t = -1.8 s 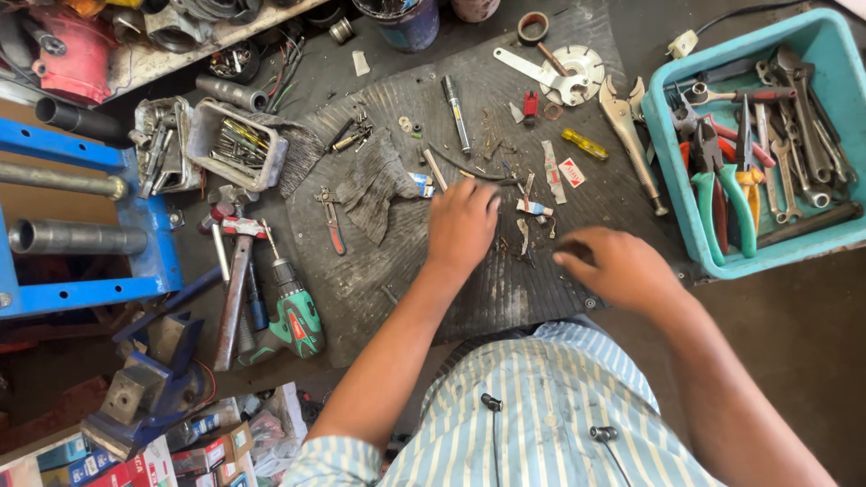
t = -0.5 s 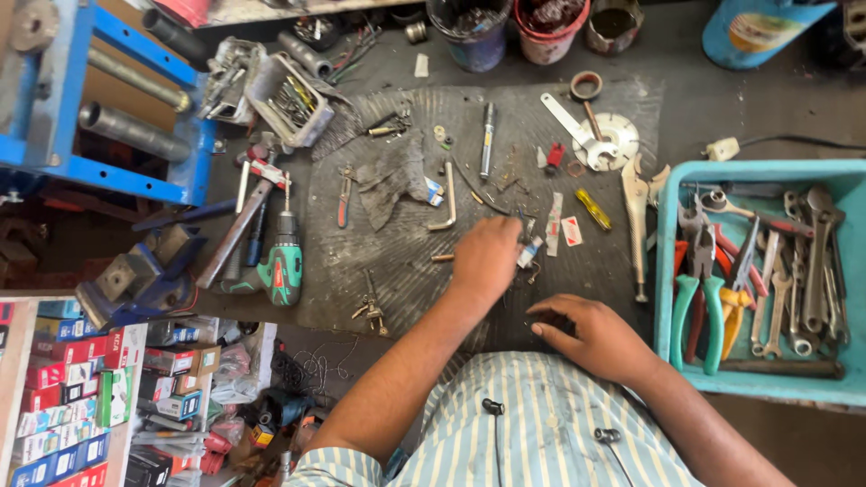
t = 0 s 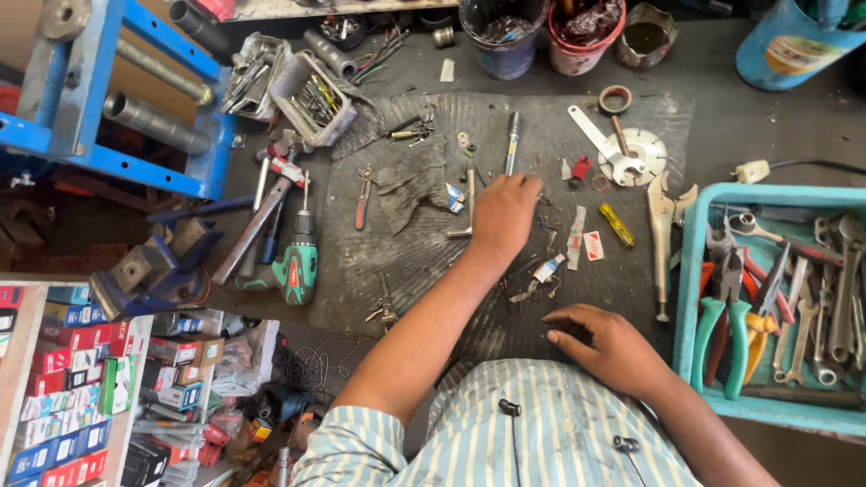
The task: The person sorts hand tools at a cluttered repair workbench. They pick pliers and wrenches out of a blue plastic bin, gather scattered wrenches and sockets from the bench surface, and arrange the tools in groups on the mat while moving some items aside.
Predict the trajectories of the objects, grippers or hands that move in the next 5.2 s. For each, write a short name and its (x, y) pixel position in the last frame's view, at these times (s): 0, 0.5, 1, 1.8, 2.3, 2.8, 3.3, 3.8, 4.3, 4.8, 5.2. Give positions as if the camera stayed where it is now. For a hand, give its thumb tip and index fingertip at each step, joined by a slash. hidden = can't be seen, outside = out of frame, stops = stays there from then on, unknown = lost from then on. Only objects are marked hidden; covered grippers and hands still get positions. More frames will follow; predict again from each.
L-shaped steel hex key: (471, 203) (471, 203) (471, 203) (368, 154) (310, 100) (305, 111) hidden hidden hidden hidden hidden
short copper-coloured sleeve: (461, 266) (461, 266) (461, 266) (461, 266) (461, 266) (404, 260) (350, 254) hidden hidden hidden hidden
dark metal chuck key: (386, 300) (386, 300) (386, 300) (386, 300) (386, 300) (386, 300) (386, 300) (384, 299) (455, 344) (484, 377) (562, 462)
left hand: (533, 198)/(535, 189) (455, 145)/(455, 127) (444, 142)/(435, 134) (340, 133)/(324, 130) (319, 114)/(312, 109) (462, 268)/(459, 247) (354, 256)/(354, 244) (402, 311)/(380, 300) (475, 353)/(486, 353) (376, 323)/(368, 306) (387, 319)/(377, 309)
right hand: (553, 340)/(550, 321) (551, 332)/(546, 312) (553, 331)/(549, 312) (548, 338)/(545, 320) (552, 334)/(550, 316) (552, 338)/(548, 318) (553, 343)/(550, 326) (551, 341)/(548, 323) (499, 357)/(495, 331) (505, 385)/(500, 378) (567, 450)/(564, 452)

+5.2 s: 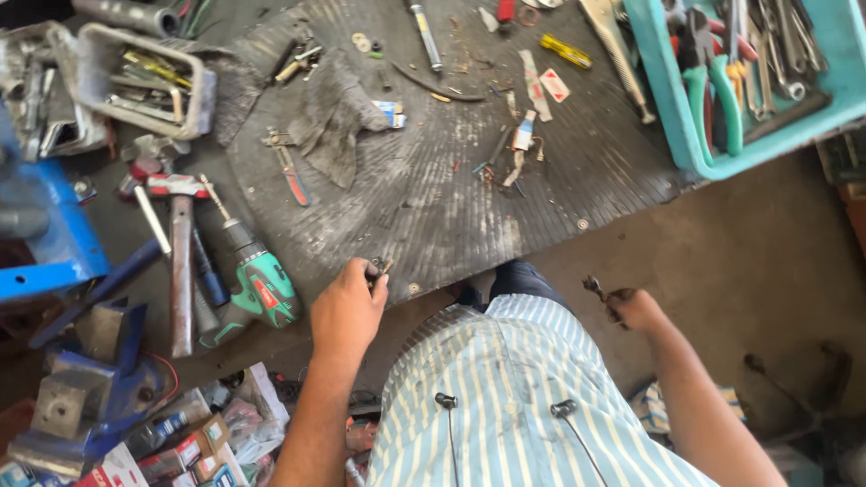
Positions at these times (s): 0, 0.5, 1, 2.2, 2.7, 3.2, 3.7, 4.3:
small white and blue glue tube: (524, 133) (524, 133) (524, 133) (524, 133) (547, 133) (522, 166) (219, 115) hidden
dark metal chuck key: (605, 300) (628, 258) hidden hidden hidden hidden hidden hidden
wire scrap with thin tan sleeve: (383, 268) (382, 268) (386, 269) hidden hidden hidden (471, 196) (471, 196)
left hand: (385, 277)/(368, 273) (383, 277)/(360, 278) (389, 276)/(371, 278) (516, 155)/(496, 126) (541, 148)/(529, 146) (519, 174)/(512, 172) (212, 124)/(202, 120) (239, 97)/(241, 78)
right hand: (596, 292)/(592, 295) (630, 243)/(616, 252) (568, 273)/(562, 263) (545, 159)/(550, 150) (562, 144)/(555, 109) (535, 170)/(526, 159) (527, 170)/(520, 148) (561, 192)/(561, 175)

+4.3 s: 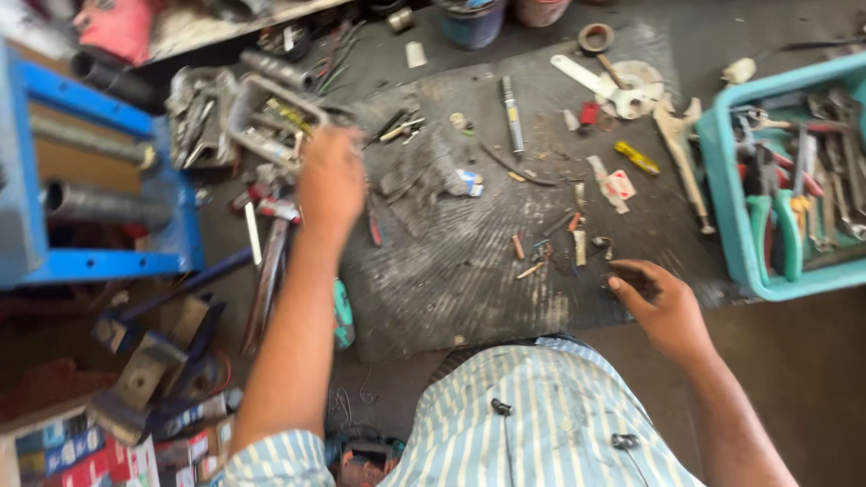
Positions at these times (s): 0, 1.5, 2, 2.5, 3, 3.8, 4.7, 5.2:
small red and white packet: (620, 185) (601, 207) (512, 272) (285, 134) hidden hidden hidden hidden
clear plastic strip with red print: (606, 184) (489, 301) (482, 295) (474, 289) stops
left hand: (352, 154)/(358, 139) (472, 294)/(488, 292) (506, 271)/(502, 267) (281, 115)/(279, 110) (300, 103)/(289, 85) (511, 292)/(527, 270) (582, 254)/(574, 246) (567, 273)/(559, 268)
right hand: (613, 283)/(615, 267) (599, 212)/(609, 199) (534, 304)/(542, 296) (562, 308)/(564, 297) (575, 311)/(576, 298) (592, 298)/(588, 282) (604, 272)/(593, 257) (599, 273)/(587, 263)

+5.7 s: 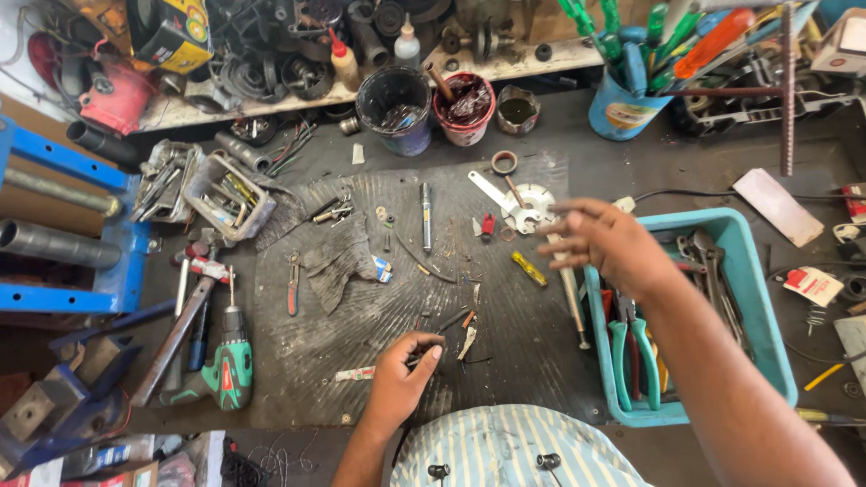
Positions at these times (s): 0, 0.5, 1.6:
dirty grey rag: (338, 261) (338, 261) (287, 324)
left hand: (438, 350)/(438, 341) (381, 284)/(351, 248) (344, 298)/(354, 265)
right hand: (575, 215)/(551, 208) (524, 310)/(515, 289) (511, 380)/(493, 329)

